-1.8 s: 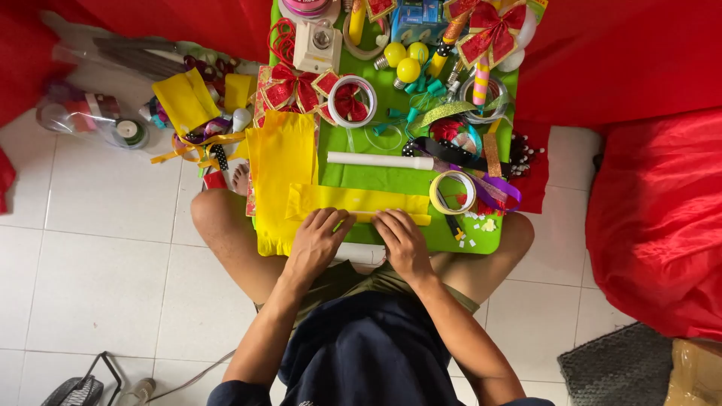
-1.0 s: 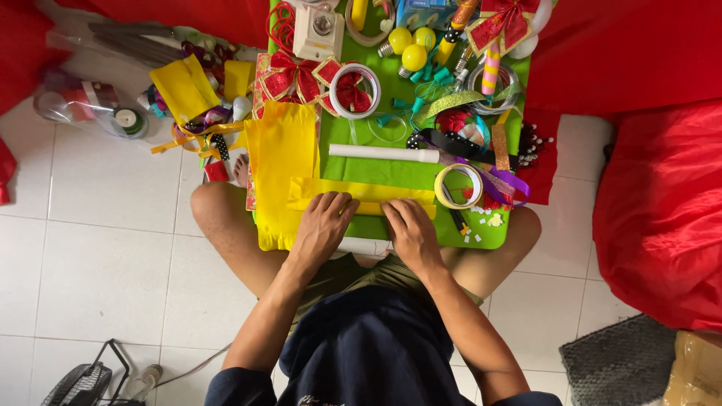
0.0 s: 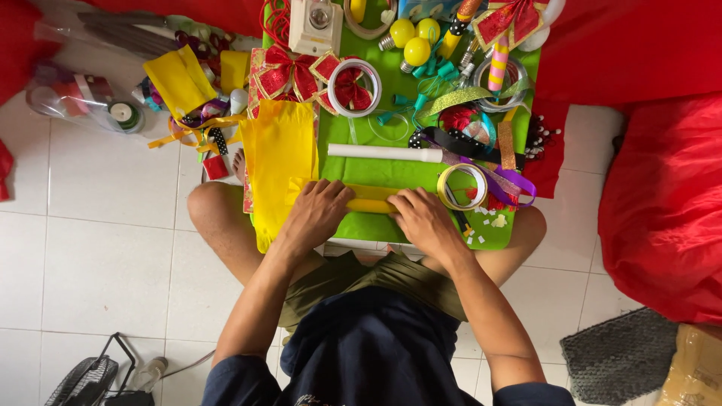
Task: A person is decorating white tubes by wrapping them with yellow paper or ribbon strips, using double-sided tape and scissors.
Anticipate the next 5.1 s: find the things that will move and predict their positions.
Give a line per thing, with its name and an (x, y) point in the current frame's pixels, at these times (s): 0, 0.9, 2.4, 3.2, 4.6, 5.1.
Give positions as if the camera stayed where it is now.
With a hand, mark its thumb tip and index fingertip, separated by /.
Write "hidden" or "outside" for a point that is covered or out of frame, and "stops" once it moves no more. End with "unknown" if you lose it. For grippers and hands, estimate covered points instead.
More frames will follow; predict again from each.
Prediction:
folded yellow strip: (363, 198) (363, 196) (362, 192) (362, 190) (363, 177) (364, 180)
left hand: (347, 209)/(349, 200) (350, 201)/(347, 199) (400, 245)/(378, 186) (400, 234)/(379, 178) (401, 208)/(382, 154) (368, 189)/(377, 182)
right hand: (399, 216)/(390, 202) (397, 207)/(391, 197) (368, 228)/(374, 191) (369, 220)/(375, 182) (372, 194)/(381, 161) (456, 212)/(458, 196)

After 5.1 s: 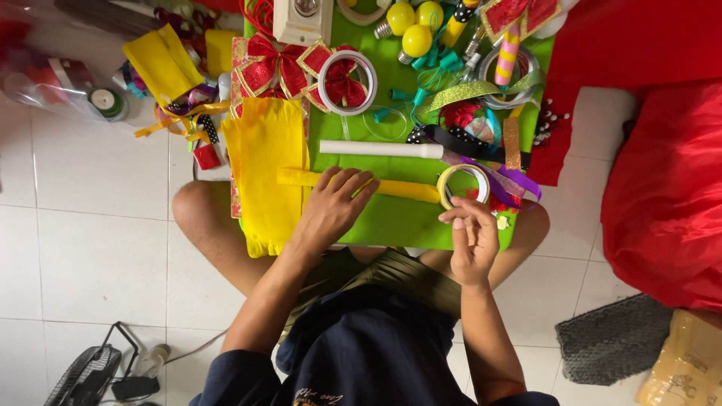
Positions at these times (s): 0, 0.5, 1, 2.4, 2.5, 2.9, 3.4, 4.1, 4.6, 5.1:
folded yellow strip: (361, 185) (377, 178) (363, 226) (366, 226) (365, 226) (360, 231) (357, 213) (328, 198) (353, 172) (353, 172)
left hand: (365, 193)/(375, 187) (363, 208)/(364, 175) (363, 240)/(370, 212) (360, 251)/(369, 212) (360, 249)/(368, 211) (361, 251)/(366, 215) (346, 227)/(334, 186) (283, 226)/(268, 213) (340, 215)/(352, 210) (386, 218)/(390, 217)
right hand: (459, 220)/(462, 203) (453, 253)/(450, 240) (383, 277)/(380, 247) (392, 268)/(385, 243) (392, 270)/(385, 243) (391, 276)/(388, 249) (399, 245)/(396, 221) (383, 208)/(373, 195) (461, 213)/(461, 201) (408, 233)/(409, 225)

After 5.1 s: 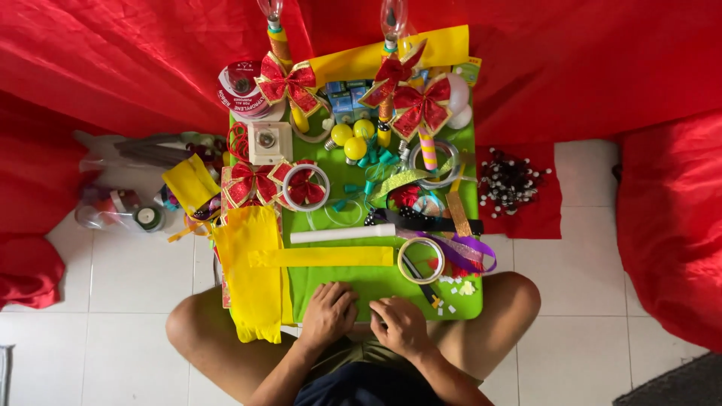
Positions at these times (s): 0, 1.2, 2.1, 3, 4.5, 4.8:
white double-sided tape roll: (306, 187) (306, 187) (306, 187) (306, 186) (350, 391) (347, 399)
left hand: (351, 299)/(354, 298) (349, 299)/(348, 299) (346, 310)/(348, 307) (304, 217)/(308, 208) outside outside
right hand: (373, 311)/(371, 304) (379, 312)/(369, 302) (374, 313)/(370, 305) (375, 311)/(371, 304) outside/(347, 402) outside/(347, 401)

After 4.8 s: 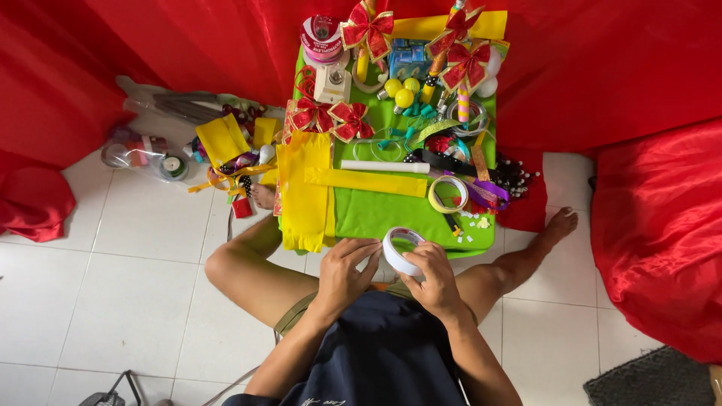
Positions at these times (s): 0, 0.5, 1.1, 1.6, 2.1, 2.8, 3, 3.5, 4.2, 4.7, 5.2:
white double-sided tape roll: (405, 251) (402, 255) (400, 259) (404, 271) (406, 269) (391, 251) (386, 250) (374, 233) (368, 227) (363, 224) (360, 225)
slim black scissors: (448, 215) (448, 215) (448, 215) (448, 215) (448, 215) (448, 220) (447, 221) (441, 231) (433, 234) (428, 254) (401, 267)
left hand: (379, 249)/(381, 248) (375, 254)/(377, 250) (380, 255)/(377, 247) (379, 260)/(389, 255) (378, 261)/(401, 261) (373, 254)/(389, 260) (367, 252)/(385, 257) (361, 243)/(377, 249) (365, 253)/(373, 244) (367, 256)/(374, 241) (372, 261)/(372, 238)
right hand: (398, 267)/(405, 253) (396, 271)/(405, 255) (395, 276)/(403, 259) (405, 283)/(409, 265) (409, 279)/(411, 261) (445, 224)/(448, 217) (445, 224)/(449, 216) (452, 246)/(456, 236) (437, 258)/(430, 234) (434, 273)/(431, 253) (419, 273)/(415, 262)

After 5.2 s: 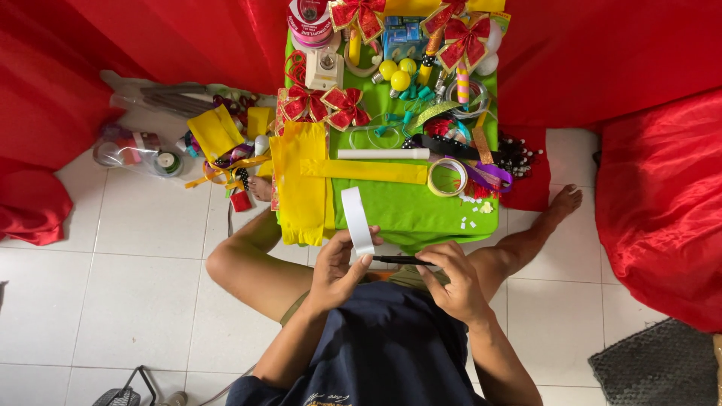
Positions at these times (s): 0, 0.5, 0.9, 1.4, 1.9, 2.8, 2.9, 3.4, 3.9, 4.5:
white double-sided tape roll: (358, 221) (365, 229) stops
left hand: (372, 258)/(371, 233) (382, 266)/(382, 243) (381, 267)/(380, 247) (380, 268)/(376, 243) stops

